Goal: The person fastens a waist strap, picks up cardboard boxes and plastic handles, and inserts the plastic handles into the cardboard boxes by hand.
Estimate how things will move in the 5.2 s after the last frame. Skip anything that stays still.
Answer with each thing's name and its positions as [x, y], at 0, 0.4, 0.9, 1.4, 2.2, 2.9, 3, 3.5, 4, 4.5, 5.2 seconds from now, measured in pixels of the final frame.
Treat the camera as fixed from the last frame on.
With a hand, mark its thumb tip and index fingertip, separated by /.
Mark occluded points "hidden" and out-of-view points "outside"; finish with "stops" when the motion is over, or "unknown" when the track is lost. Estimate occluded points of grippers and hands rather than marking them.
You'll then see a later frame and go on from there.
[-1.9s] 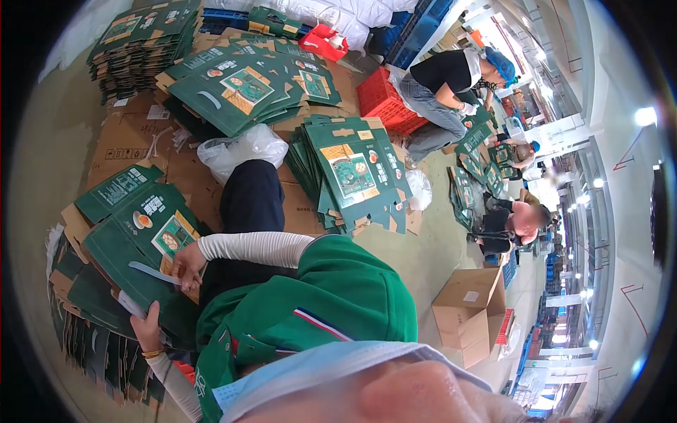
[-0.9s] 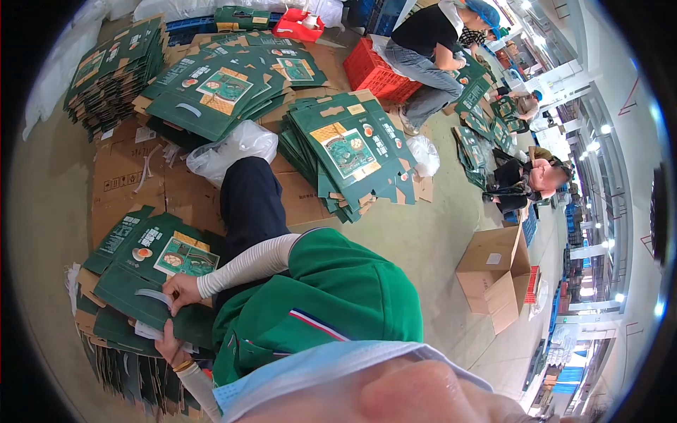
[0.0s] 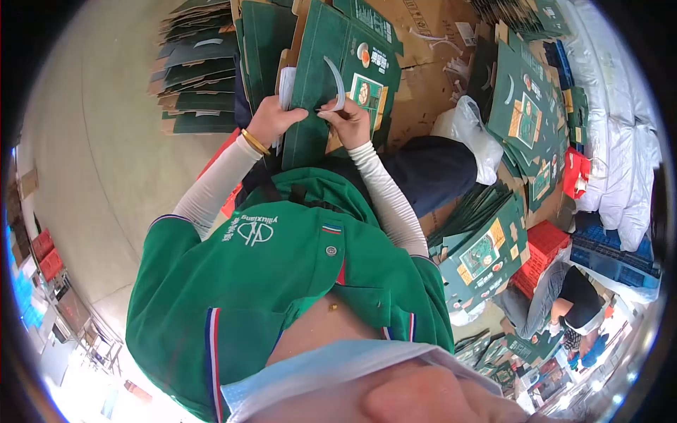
flat green cardboard box: [341, 79] [337, 81] [337, 80] [337, 80] [350, 81] [474, 60] [512, 77] [517, 100] stops
white plastic handle: [338, 82] [333, 83] [334, 85] [330, 85] [337, 76] [460, 33] [501, 52] [511, 90] stops
bunch of white plastic strips: [286, 93] [284, 92] [285, 94] [285, 94] [279, 77] [332, 42] [314, 39] [291, 38] [283, 37] outside [321, 22]
flat green cardboard box: hidden hidden hidden hidden [307, 75] [307, 75] [307, 75] [307, 75] [307, 75] [304, 71] [337, 74]
white plastic handle: hidden hidden hidden hidden hidden hidden hidden hidden hidden [388, 50] [374, 55]
left hand: [301, 112]/[299, 108] [303, 115]/[306, 107] [303, 116]/[308, 110] [305, 117]/[305, 113] [299, 108]/[302, 98] [353, 34]/[358, 38] [326, 28]/[335, 32] [307, 31]/[308, 35] [299, 26]/[301, 32] outside [332, 28]/[323, 28]
right hand: [320, 113]/[323, 108] [321, 109]/[325, 104] [323, 116]/[326, 112] [317, 116]/[320, 112] [338, 102]/[339, 99] [500, 109]/[495, 103] [514, 119]/[513, 118] [434, 87]/[446, 79] [434, 81]/[440, 75] [387, 52]/[393, 42] [352, 48]/[353, 43]

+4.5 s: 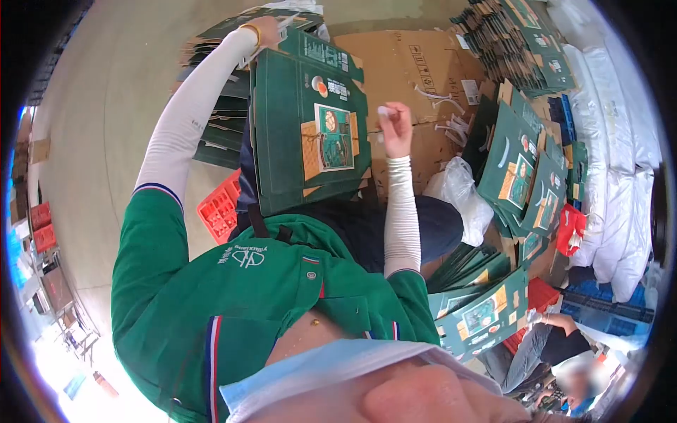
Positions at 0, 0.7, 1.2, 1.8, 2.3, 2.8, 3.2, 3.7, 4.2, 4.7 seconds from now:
bunch of white plastic strips: [280, 25] [321, 86] [307, 112] [313, 108] [313, 108] [313, 109] [313, 114] [303, 113] [294, 116] [280, 146]
flat green cardboard box: [310, 122] [337, 132] [338, 133] [341, 129] [340, 128] [340, 128] [341, 133] [339, 136] stops
white plastic handle: [385, 114] [366, 124] [371, 123] [383, 124] [383, 124] [371, 122] [379, 120] [354, 135] [325, 146] [325, 150]
left hand: [279, 43]/[271, 34] [330, 94]/[324, 91] [317, 125]/[320, 125] [326, 120]/[325, 118] [323, 126]/[321, 122] [324, 129]/[325, 121] [323, 135]/[326, 129] [318, 136]/[320, 127] [306, 131]/[306, 131] [292, 173]/[286, 170]
right hand: [383, 116]/[390, 107] [347, 114]/[348, 110] [350, 127]/[341, 122] [347, 125]/[341, 122] [351, 120]/[349, 120] [348, 122]/[352, 121] [350, 123]/[353, 114] [342, 133]/[346, 127] [329, 180]/[332, 176] [327, 189]/[323, 182]

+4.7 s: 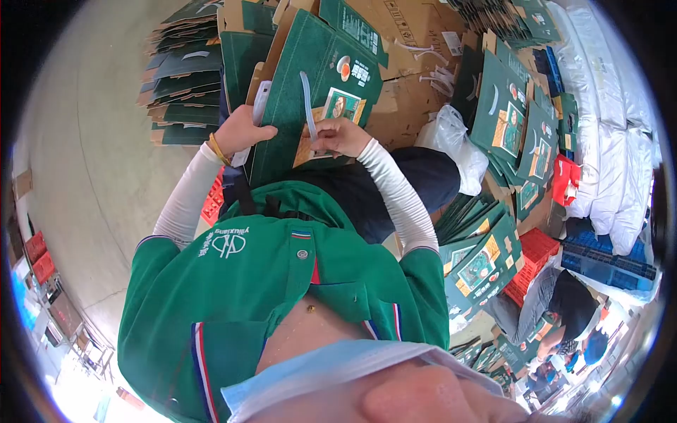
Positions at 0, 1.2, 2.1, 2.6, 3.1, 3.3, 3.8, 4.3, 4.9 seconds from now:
bunch of white plastic strips: [259, 106] [248, 112] [248, 97] [250, 113] [252, 115] [254, 114] [251, 115] [253, 112] [215, 59]
flat green cardboard box: [317, 95] [324, 99] [315, 88] [317, 96] [319, 99] [322, 98] [314, 99] [319, 96] [311, 75]
white plastic handle: [308, 106] [303, 112] [298, 100] [299, 100] [306, 102] [312, 101] [298, 101] [303, 100] [277, 45]
left hand: [275, 132]/[268, 130] [273, 147]/[276, 132] [273, 120]/[277, 110] [275, 133]/[273, 128] [277, 132]/[275, 127] [278, 133]/[275, 130] [276, 131]/[274, 128] [276, 131]/[275, 124] [252, 69]/[257, 66]
right hand: [315, 145]/[309, 139] [288, 133]/[299, 130] [288, 123]/[294, 123] [293, 133]/[297, 129] [292, 132]/[297, 129] [295, 133]/[300, 129] [291, 133]/[294, 128] [295, 127]/[298, 124] [334, 124]/[325, 135]

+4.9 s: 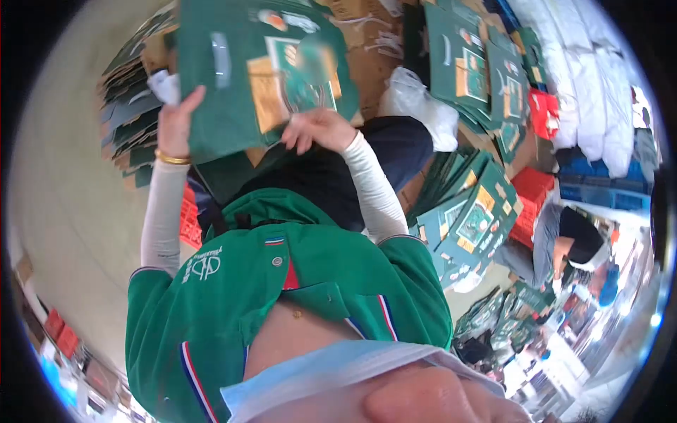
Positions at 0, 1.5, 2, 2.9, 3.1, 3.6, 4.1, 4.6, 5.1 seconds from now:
bunch of white plastic strips: [166, 89] [170, 44] [151, 33] [209, 70] [208, 71] [191, 98] [215, 87] [216, 95] [206, 100]
flat green cardboard box: [264, 76] [496, 73] stops
white plastic handle: [221, 59] [484, 54] stops
flat green cardboard box: [235, 171] [235, 171] [219, 91] [240, 101] [248, 102] [246, 104] [243, 94] [249, 95] [241, 94]
white plastic handle: hidden [387, 46] [344, 83] [266, 84] [275, 70] [269, 76] [271, 73] [277, 72] [258, 81]
left hand: [202, 89]/[207, 84] [178, 39]/[170, 44] [157, 39]/[152, 46] [195, 87]/[198, 82] [206, 90]/[210, 89] [208, 100]/[213, 100] [231, 98]/[227, 87] [227, 102]/[223, 76] [217, 103]/[218, 89]
right hand: [292, 117]/[287, 130] [378, 61]/[379, 50] [344, 69]/[346, 66] [232, 96]/[228, 92] [240, 84]/[238, 82] [228, 87]/[234, 83] [238, 82]/[239, 81] [248, 78]/[253, 72] [240, 84]/[238, 82]

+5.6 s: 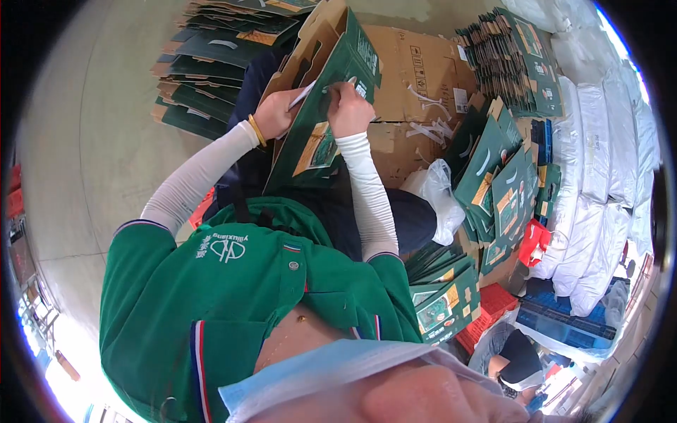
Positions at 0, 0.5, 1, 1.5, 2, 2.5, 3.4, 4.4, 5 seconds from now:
bunch of white plastic strips: [300, 96] [293, 96] [281, 130] [271, 128] [266, 127] [266, 127] [271, 128] [269, 125] [245, 86]
white plastic handle: [352, 105] [342, 111] [322, 127] [311, 125] [309, 121] [313, 117] [319, 118] [310, 117] [301, 82]
left hand: [309, 106]/[317, 88] [300, 105]/[304, 95] [293, 143]/[289, 143] [282, 149]/[276, 150] [277, 144]/[280, 144] [278, 147]/[281, 145] [280, 151]/[287, 139] [281, 150]/[287, 137] [276, 112]/[280, 103]
right hand: [334, 93]/[336, 93] [325, 110]/[326, 105] [333, 156]/[318, 159] [306, 163]/[306, 158] [291, 151]/[295, 147] [294, 148]/[300, 145] [297, 148]/[304, 143] [296, 147]/[304, 141] [334, 163]/[322, 175]

